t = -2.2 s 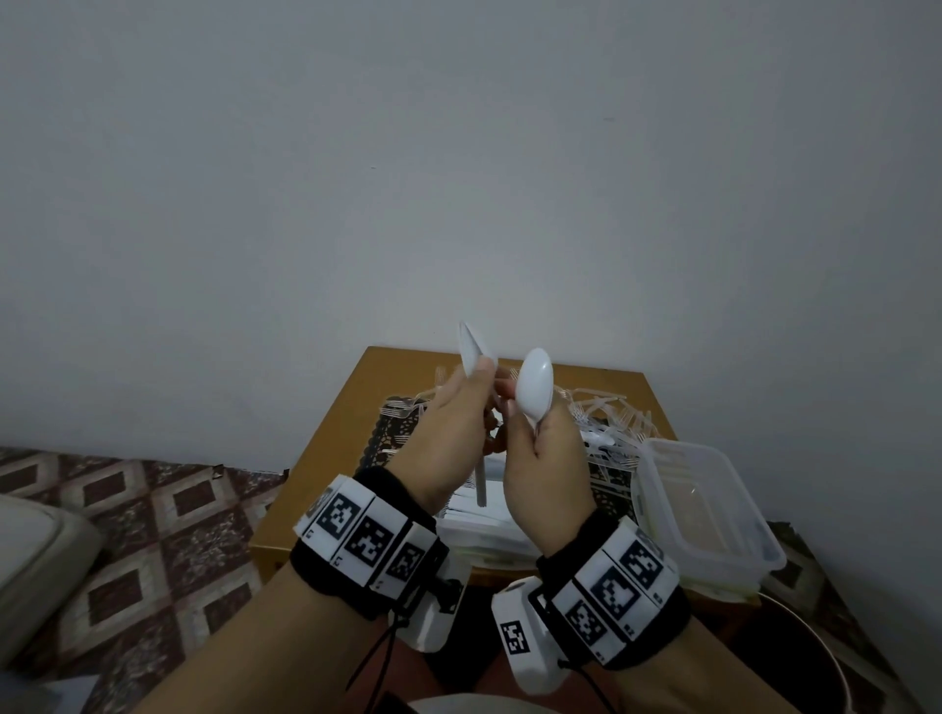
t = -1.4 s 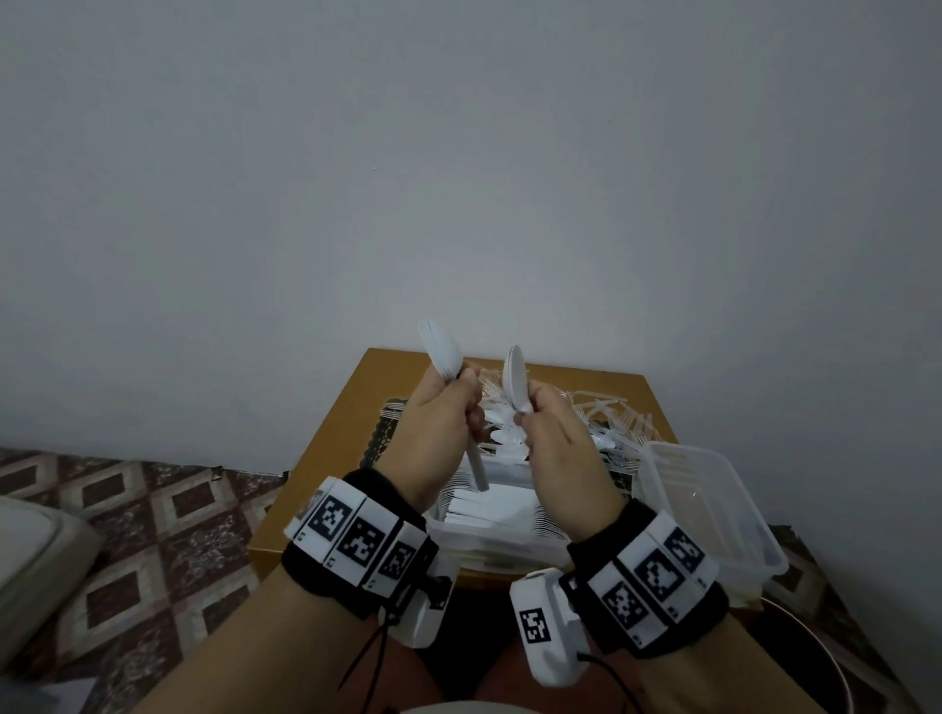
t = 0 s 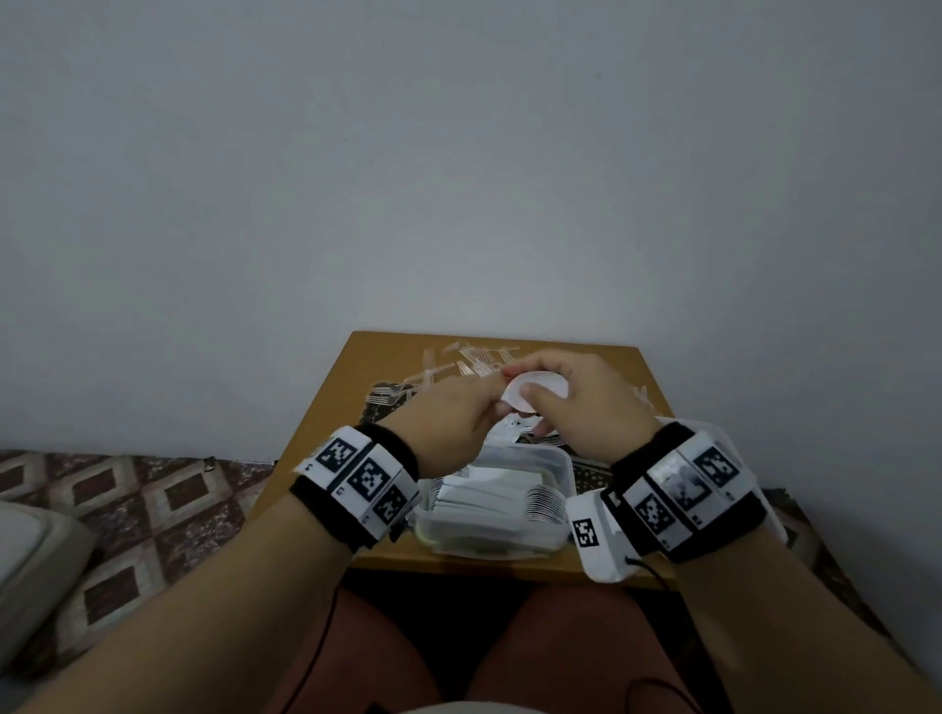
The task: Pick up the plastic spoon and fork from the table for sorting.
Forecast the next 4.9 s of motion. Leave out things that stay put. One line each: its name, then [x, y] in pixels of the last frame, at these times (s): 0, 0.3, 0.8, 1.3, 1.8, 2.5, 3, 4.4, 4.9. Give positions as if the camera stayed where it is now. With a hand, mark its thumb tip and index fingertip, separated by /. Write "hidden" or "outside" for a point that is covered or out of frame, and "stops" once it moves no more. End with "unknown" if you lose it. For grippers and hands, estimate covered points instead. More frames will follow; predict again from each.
stack of white plastic spoons: [521, 393] [518, 439] [515, 461] [513, 471] stops
stack of white plastic spoons: hidden hidden hidden hidden hidden hidden hidden [432, 344] [471, 344]
bunch of white plastic spoons: hidden hidden hidden hidden hidden [492, 390] [508, 373] [513, 390] [536, 371]
left hand: [511, 403]/[508, 408] [496, 441]/[484, 451] [495, 462]/[505, 462] [492, 471]/[505, 477] [472, 393]/[474, 396] [457, 421]/[437, 413] [444, 423]/[440, 411] [442, 337]/[433, 346] [467, 337]/[467, 346]
right hand: [519, 382]/[499, 362] [542, 436]/[522, 415] [523, 512]/[530, 459] [516, 528]/[522, 473] [550, 393]/[557, 381] [492, 405]/[506, 370] [524, 387]/[508, 366] [520, 413]/[531, 400] [545, 375]/[552, 377]

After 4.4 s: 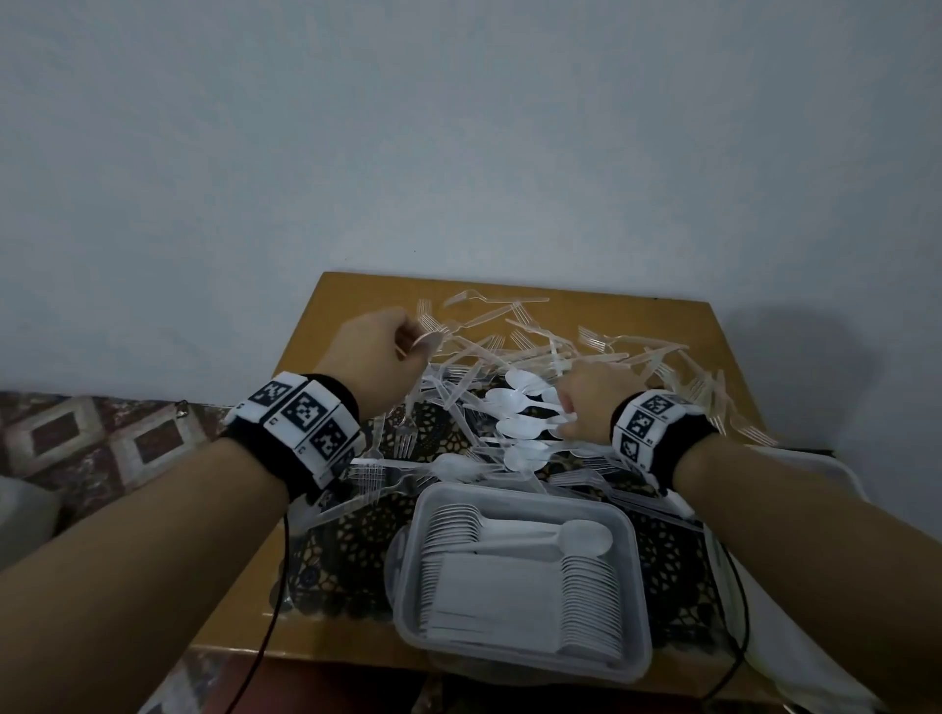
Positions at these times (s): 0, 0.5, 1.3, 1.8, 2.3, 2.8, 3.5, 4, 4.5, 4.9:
stack of white plastic spoons: [424, 343] [485, 343] [519, 330] [538, 322] [523, 338] [518, 316] [509, 278] [482, 224] [534, 309] outside
bunch of white plastic spoons: [542, 389] [583, 378] [616, 335] [584, 376] [617, 318] [651, 312] [545, 384] [585, 337] outside outside
left hand: [440, 332]/[425, 348] [479, 332]/[480, 347] [555, 392]/[541, 384] [539, 334]/[533, 352] [543, 359]/[518, 374] [525, 412]/[508, 411] [522, 315]/[497, 318] [518, 273]/[488, 292] [703, 430]/[622, 450] outside
right hand: [551, 426]/[566, 403] [596, 386]/[607, 389] [642, 353]/[620, 331] [575, 401]/[607, 400] [598, 328]/[604, 349] [623, 339]/[639, 351] [560, 400]/[570, 388] [576, 329]/[597, 319] [925, 415]/outside outside

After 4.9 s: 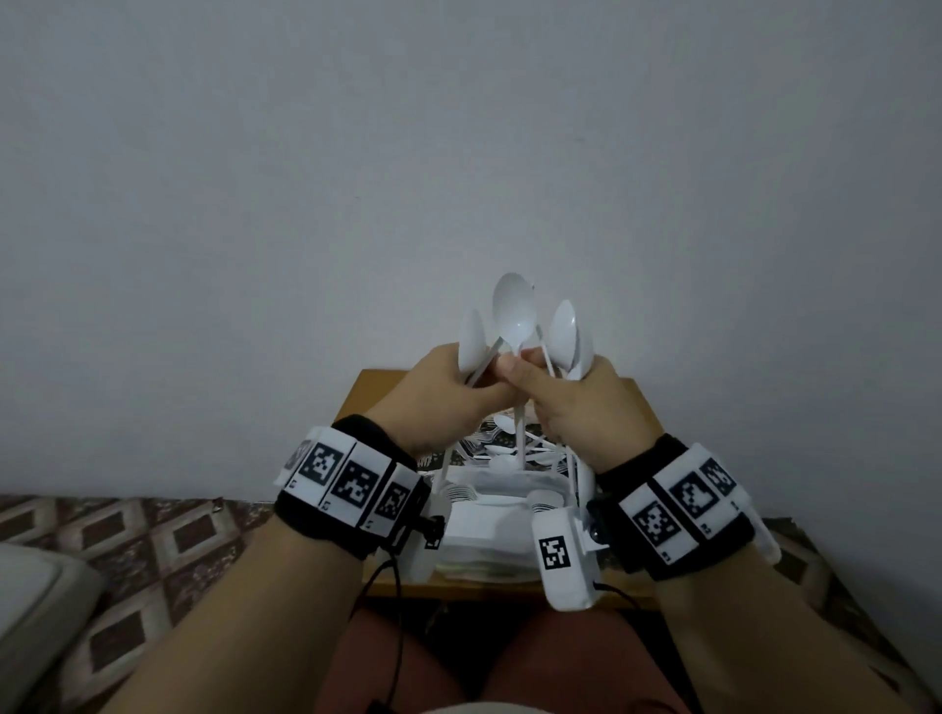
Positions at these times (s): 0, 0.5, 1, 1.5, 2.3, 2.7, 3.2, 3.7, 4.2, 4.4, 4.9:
stack of white plastic spoons: [477, 353] [472, 375] [398, 340] [438, 358] [436, 360] [459, 363] [441, 375] [461, 384] [381, 357] [406, 362] [415, 369]
bunch of white plastic spoons: [568, 350] [535, 373] [566, 382] [512, 415] [527, 396] [519, 409] [542, 398] [520, 414] [516, 415] [528, 416] [510, 436]
left hand: [530, 378]/[535, 378] [496, 381]/[519, 402] [422, 317]/[440, 326] [466, 344]/[473, 364] [453, 353]/[468, 358] [470, 362]/[480, 373] [465, 365]/[471, 369] [498, 363]/[507, 398] [420, 319]/[433, 352] [462, 340]/[455, 362] [441, 358]/[451, 368]
right hand: [514, 355]/[516, 371] [516, 382]/[512, 375] [535, 392]/[544, 398] [460, 429]/[478, 453] [488, 404]/[484, 410] [471, 410]/[472, 394] [489, 392]/[494, 399] [487, 422]/[489, 403] [487, 412]/[488, 413] [494, 407]/[490, 412] [491, 435]/[481, 432]

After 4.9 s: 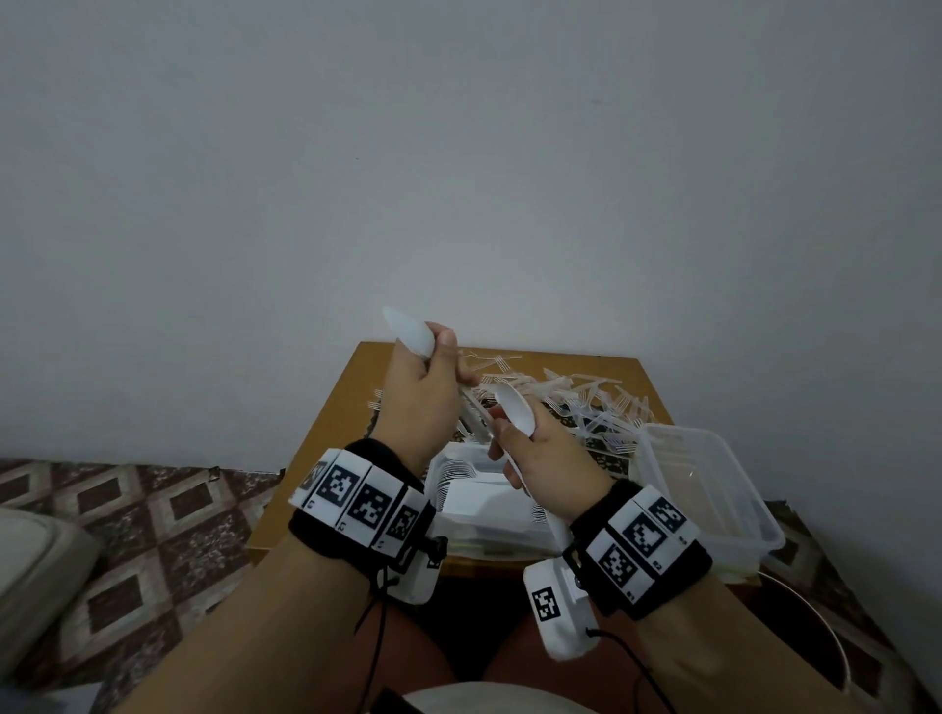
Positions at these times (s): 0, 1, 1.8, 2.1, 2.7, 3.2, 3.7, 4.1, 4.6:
stack of white plastic spoons: [417, 340] [417, 343] [440, 334] [420, 338] [436, 346] [435, 339] [464, 349] [510, 357] [492, 423]
bunch of white plastic spoons: [515, 414] [603, 384] [507, 416] [486, 430] [491, 345] hidden hidden hidden hidden
left hand: [445, 329]/[455, 341] [458, 335]/[455, 337] [489, 318]/[469, 352] [453, 340]/[447, 350] [462, 328]/[481, 349] [457, 321]/[463, 358] [485, 348]/[506, 368] [502, 376]/[501, 400] [475, 424]/[475, 424]
right hand: [495, 412]/[484, 409] [550, 367]/[566, 368] [487, 409]/[484, 376] [461, 430]/[469, 383] [498, 382]/[484, 361] [481, 393]/[467, 361] [508, 392]/[485, 365] [549, 368]/[545, 382] [544, 447]/[533, 434]

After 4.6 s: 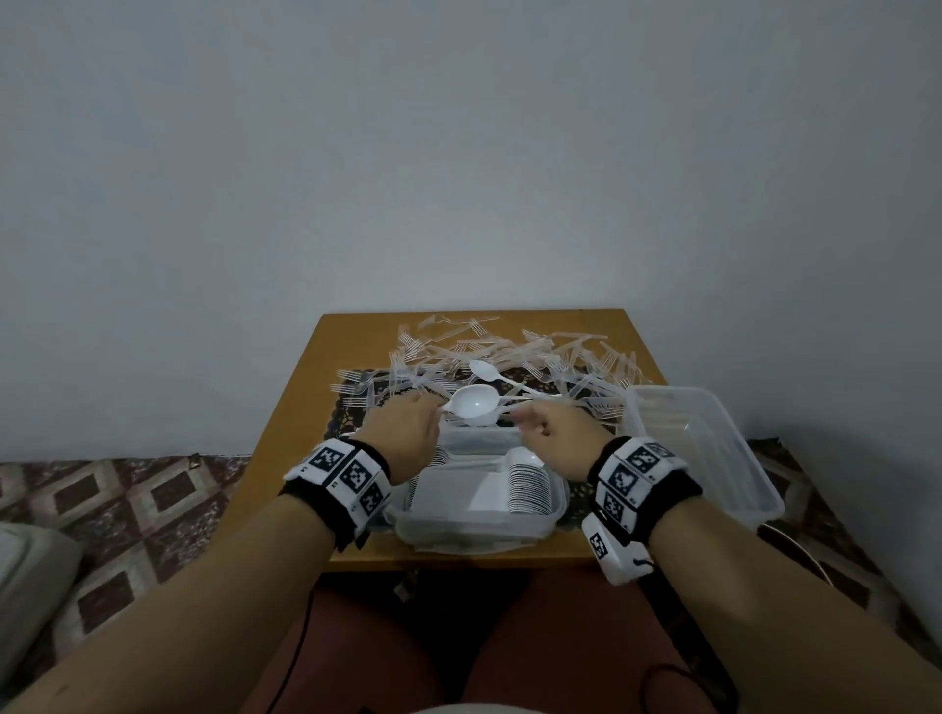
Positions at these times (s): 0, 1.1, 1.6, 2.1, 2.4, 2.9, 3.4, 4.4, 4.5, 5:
stack of white plastic spoons: [461, 403] [487, 451] [508, 458] stops
bunch of white plastic spoons: hidden hidden hidden hidden hidden [489, 398] [489, 398] [505, 383] [496, 377] [422, 303]
bunch of white plastic spoons: [497, 377] [497, 377] [497, 377] [497, 377] [497, 377] [497, 377] [495, 375] [534, 334] [529, 336] [494, 389]
left hand: [439, 410]/[441, 408] [462, 454]/[473, 438] [465, 446]/[501, 443] [476, 448]/[501, 445] [488, 444]/[499, 447] [446, 375]/[446, 373] [477, 383]/[464, 385] [487, 390]/[480, 386] [478, 372]/[475, 374] [424, 293]/[426, 306]
right hand: [518, 428]/[507, 413] [517, 468]/[503, 453] [542, 463]/[528, 443] [527, 459]/[523, 461] [533, 439]/[529, 438] [522, 376]/[526, 382] [508, 379]/[517, 382] [543, 336]/[551, 339] [537, 343]/[547, 354] [523, 402]/[528, 397]

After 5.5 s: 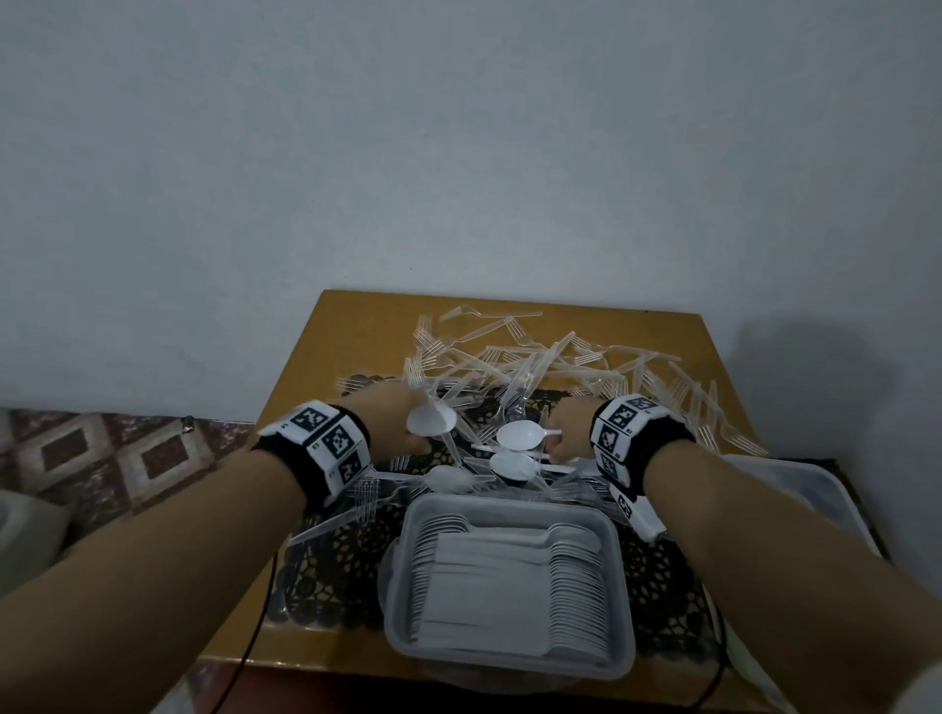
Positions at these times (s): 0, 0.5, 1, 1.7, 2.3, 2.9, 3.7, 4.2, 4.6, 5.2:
bunch of white plastic spoons: [436, 423] [424, 452] [431, 454] [419, 456] [424, 455] [451, 406] [501, 422] [501, 386] [493, 334] [479, 394]
bunch of white plastic spoons: [533, 434] [558, 405] [572, 366] [528, 422] [533, 432] [536, 399] [583, 373] [640, 354] [626, 362] [645, 535]
left hand: [432, 443]/[425, 416] [417, 467]/[419, 450] [422, 462]/[414, 452] [411, 463]/[404, 455] [409, 457]/[404, 455] [431, 420]/[438, 409] [501, 438]/[463, 434] [495, 388]/[468, 402] [484, 347]/[443, 363] [447, 386]/[471, 440]
right hand: [556, 446]/[571, 447] [581, 410]/[595, 410] [585, 390]/[581, 369] [531, 456]/[554, 456] [546, 464]/[554, 464] [550, 419]/[579, 415] [583, 403]/[588, 413] [628, 382]/[637, 398] [584, 389]/[603, 414] [575, 558]/[599, 628]

